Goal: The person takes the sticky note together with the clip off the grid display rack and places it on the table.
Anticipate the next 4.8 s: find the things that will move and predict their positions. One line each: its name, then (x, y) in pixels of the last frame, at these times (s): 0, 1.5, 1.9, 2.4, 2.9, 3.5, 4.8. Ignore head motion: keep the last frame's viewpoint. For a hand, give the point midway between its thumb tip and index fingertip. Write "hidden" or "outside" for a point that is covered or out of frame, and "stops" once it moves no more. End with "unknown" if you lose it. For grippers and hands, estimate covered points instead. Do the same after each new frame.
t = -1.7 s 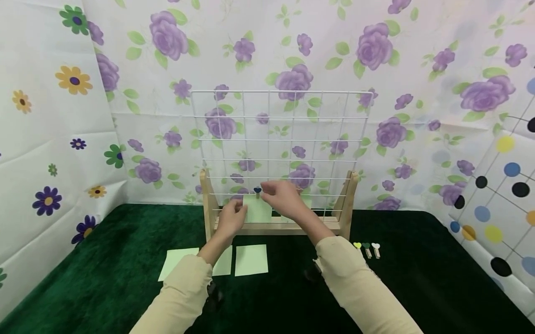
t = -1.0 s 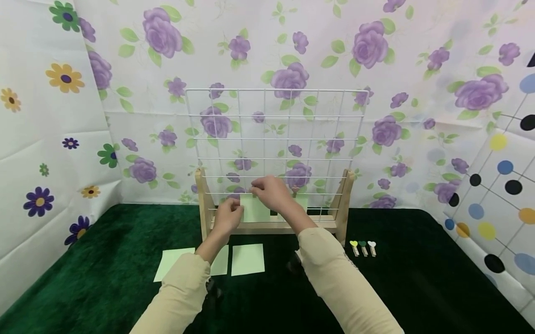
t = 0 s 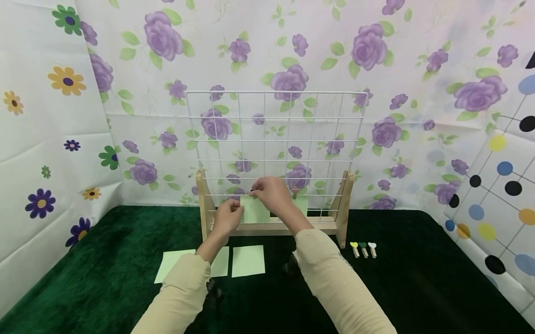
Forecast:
light green sticky note: (256, 210) (260, 231) (267, 241) (276, 249) (280, 251) (284, 255) (283, 258)
blue heart wooden clip: (254, 194) (275, 208) (290, 217) (318, 228) (344, 233) (371, 240) (384, 248)
left hand: (241, 205) (242, 230) (251, 238) (259, 243) (264, 246) (268, 248) (263, 238)
right hand: (249, 191) (266, 204) (284, 211) (309, 220) (335, 225) (360, 232) (374, 238)

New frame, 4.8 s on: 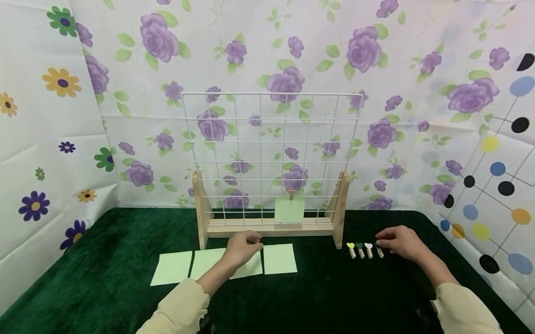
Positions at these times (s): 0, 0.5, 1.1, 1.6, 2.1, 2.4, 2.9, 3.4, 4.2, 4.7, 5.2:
left hand: (259, 239) (256, 232) (250, 215) (259, 210) (269, 207) (271, 205) (272, 206) stops
right hand: (371, 239) (366, 229) (338, 220) (313, 204) (299, 194) (293, 192) (286, 190) stops

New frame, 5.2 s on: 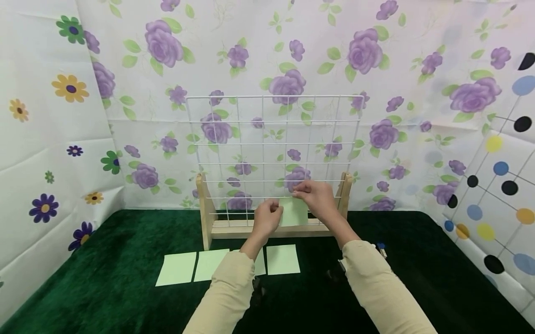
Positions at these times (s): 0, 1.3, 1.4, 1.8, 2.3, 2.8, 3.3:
light green sticky note: (293, 212) (297, 227) (298, 232) (309, 244) (314, 252) (319, 256) hidden
pink heart wooden clip: (296, 195) (317, 209) (320, 212) (338, 224) (363, 235) (378, 238) hidden
left hand: (279, 205) (280, 221) (281, 223) (292, 235) (297, 242) (300, 246) unknown
right hand: (290, 192) (309, 203) (312, 205) (329, 216) (353, 226) (368, 230) unknown

